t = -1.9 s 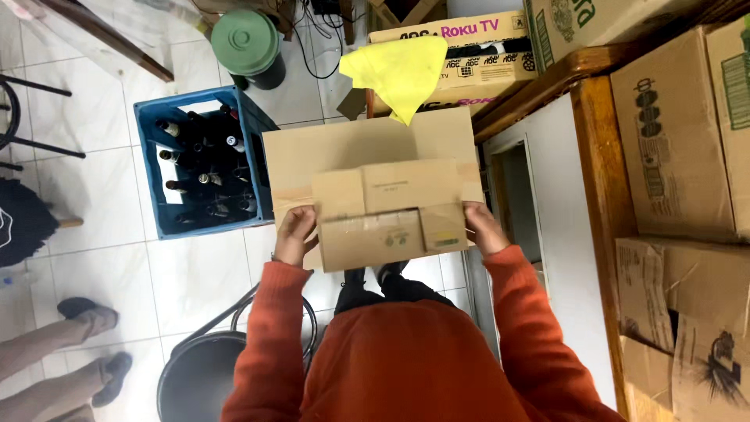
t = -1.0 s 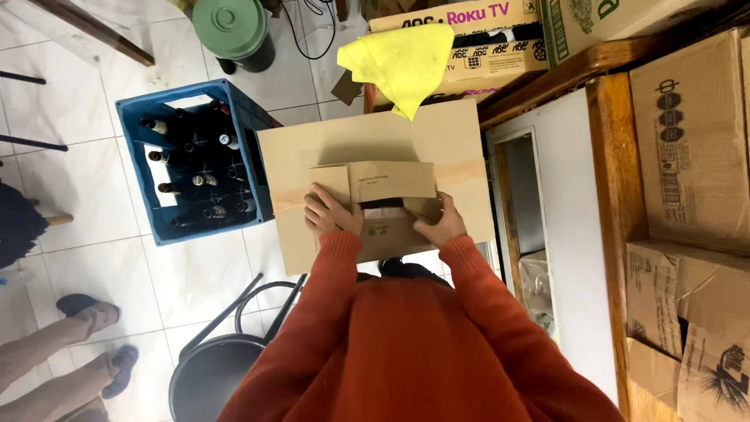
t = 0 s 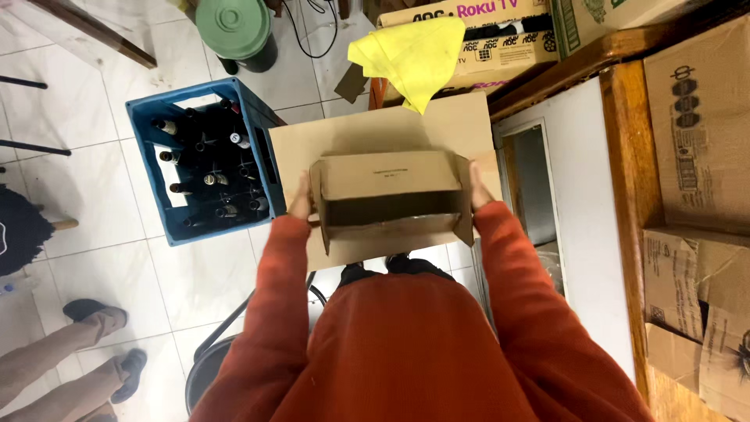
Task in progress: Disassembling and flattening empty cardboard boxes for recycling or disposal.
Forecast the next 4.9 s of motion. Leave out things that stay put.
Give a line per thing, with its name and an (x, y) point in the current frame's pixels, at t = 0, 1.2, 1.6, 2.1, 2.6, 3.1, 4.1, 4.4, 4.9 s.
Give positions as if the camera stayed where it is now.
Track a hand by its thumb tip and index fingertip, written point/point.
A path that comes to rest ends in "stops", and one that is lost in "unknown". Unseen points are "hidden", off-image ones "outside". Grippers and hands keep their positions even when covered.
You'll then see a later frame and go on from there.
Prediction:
small cardboard box with green print: (390, 202) (389, 185) (415, 172) (413, 185) (424, 207) (470, 293) outside outside outside
left hand: (305, 165)/(316, 177) (345, 206)/(302, 171) (356, 213)/(361, 190) (387, 237)/(397, 226) (385, 249)/(381, 229) (422, 247)/(404, 213) outside outside outside
right hand: (464, 151)/(457, 163) (439, 205)/(469, 162) (488, 181)/(482, 153) (504, 199)/(487, 181) (473, 222)/(474, 222) (490, 354)/(487, 346) outside outside outside

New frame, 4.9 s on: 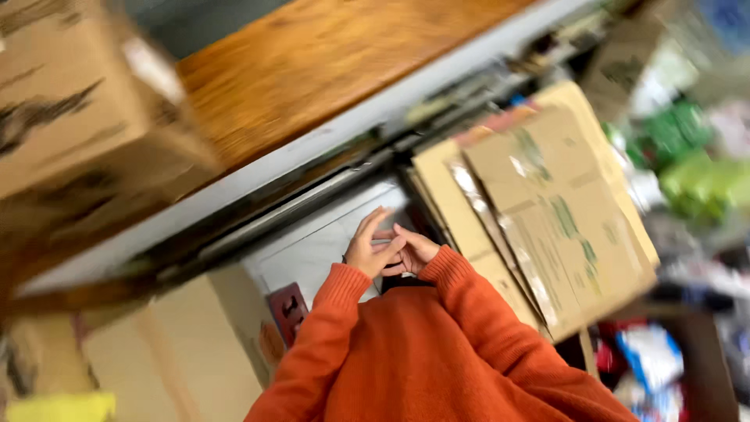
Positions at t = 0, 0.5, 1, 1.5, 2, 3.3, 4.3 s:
brown Topline 7 cardboard box: (88, 111) (88, 111) (88, 111) (107, 118) (163, 266) outside outside
left hand: (402, 241)/(389, 210) (267, 273)/(258, 257) (49, 204)/outside (49, 227)/(37, 214) (102, 395)/(110, 363) outside outside
right hand: (393, 218)/(371, 230) (269, 237)/(265, 252) (217, 78)/(215, 79) (198, 92)/(198, 89) (236, 235)/(230, 221) (95, 388)/(121, 357) outside/(40, 413)

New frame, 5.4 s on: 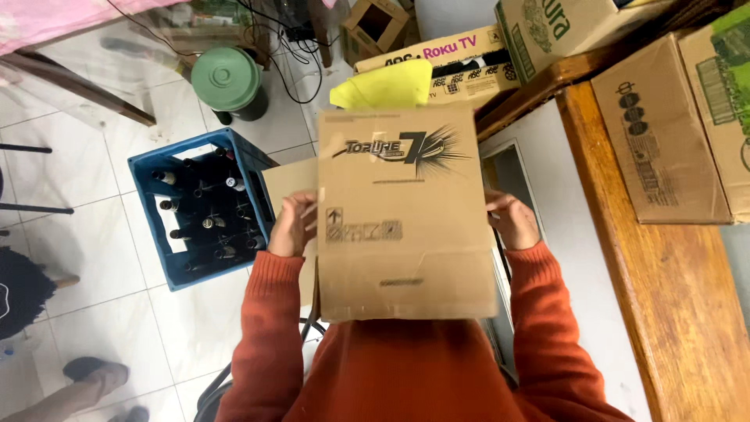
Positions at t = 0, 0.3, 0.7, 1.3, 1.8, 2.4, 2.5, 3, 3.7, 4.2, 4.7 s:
brown Topline 7 cardboard box: (404, 211) (411, 163) (413, 194) (401, 199) (395, 201) (455, 224) (448, 232) (446, 241) (503, 300) outside outside
left hand: (288, 195)/(319, 186) (287, 182)/(322, 168) (345, 199)/(313, 178) (370, 178)/(297, 148) (312, 194)/(323, 187) (471, 297)/(461, 247) (463, 300)/(463, 262) (376, 229)/(338, 219) (422, 217)/(408, 199) (497, 336)/(478, 317) outside
right hand: (519, 197)/(490, 200) (525, 194)/(506, 155) (433, 204)/(492, 173) (438, 206)/(471, 177) (491, 172)/(462, 170) (494, 218)/(462, 203) (485, 231)/(472, 219) (494, 267)/(494, 256) (517, 402)/(522, 386) outside outside

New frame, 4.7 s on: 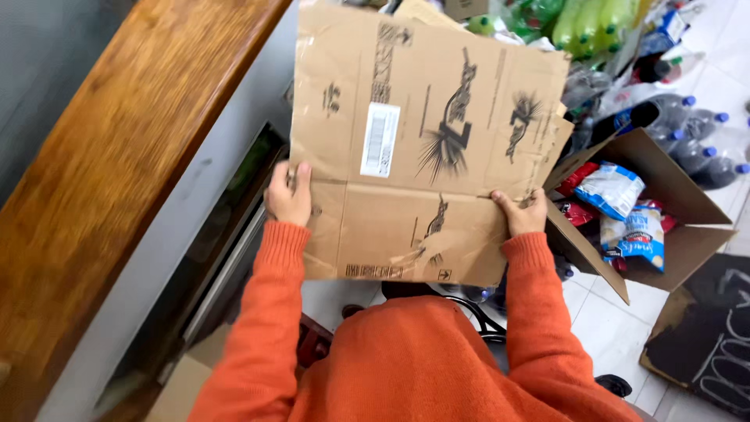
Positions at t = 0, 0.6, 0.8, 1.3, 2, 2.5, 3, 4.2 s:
brown Topline 7 cardboard box: (422, 152) (469, 114) (458, 115) (421, 118) (421, 118) hidden hidden hidden
left hand: (305, 165)/(294, 165) (396, 183)/(395, 175) (391, 192)/(392, 182) (295, 199)/(269, 170) outside outside unknown
right hand: (491, 190)/(517, 185) (517, 159)/(553, 158) (507, 147)/(550, 143) (280, 171)/(250, 168) outside outside outside outside

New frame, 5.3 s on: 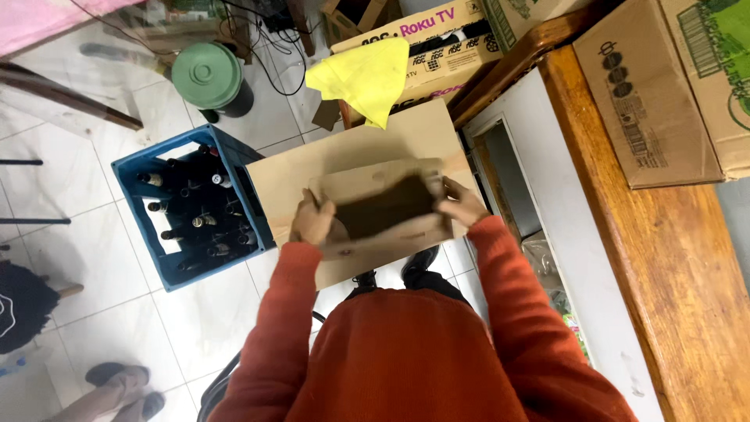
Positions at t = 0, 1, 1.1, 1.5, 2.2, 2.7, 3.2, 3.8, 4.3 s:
Oreo cardboard box: (381, 211) (371, 188) (370, 192) (386, 202) (373, 188) (370, 194) (361, 195) (309, 194) (309, 194)
left hand: (329, 204)/(309, 198) (346, 197)/(289, 165) (353, 198)/(284, 169) (341, 220)/(298, 177) (348, 254)/(359, 236) (362, 239)/(357, 213) (362, 250)/(362, 214) (474, 187)/(457, 169) outside
right hand: (437, 205)/(441, 179) (404, 203)/(456, 155) (401, 201)/(455, 157) (443, 195)/(464, 166) (456, 212)/(441, 209) (431, 230)/(433, 205) (402, 231)/(396, 197) (472, 190)/(496, 160) outside

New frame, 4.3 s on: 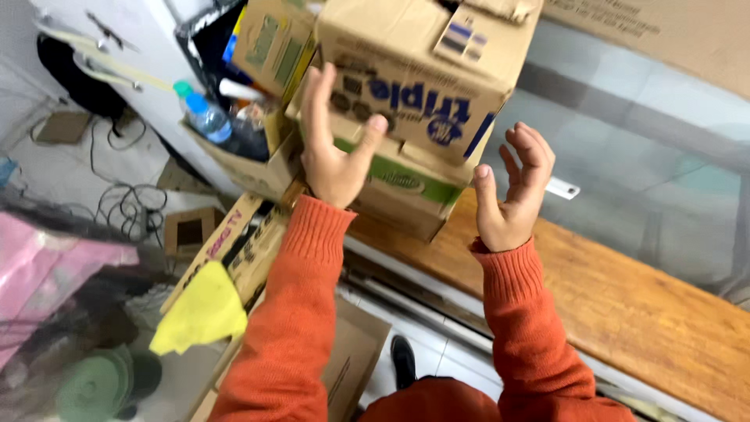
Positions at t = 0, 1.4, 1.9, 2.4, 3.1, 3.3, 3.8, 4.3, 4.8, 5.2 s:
cardboard box with blue Triple logo: (416, 70) (279, 376) (284, 395) (297, 392) (240, 379) (251, 382) (260, 385) (277, 370) (261, 384) (256, 401)
left hand: (381, 119)/(334, 70) (276, 399)/(220, 416) (262, 403)/outside outside (242, 410)/outside (247, 396)/outside outside outside outside outside
right hand: (484, 168)/(514, 137) (297, 380)/(320, 312) (306, 382)/(311, 323) (306, 307)/(323, 312) (278, 390)/(280, 306) (294, 380)/(290, 306) (303, 362)/(291, 315) (358, 305)/(344, 292) (327, 355)/(313, 337) (346, 353)/(342, 346)

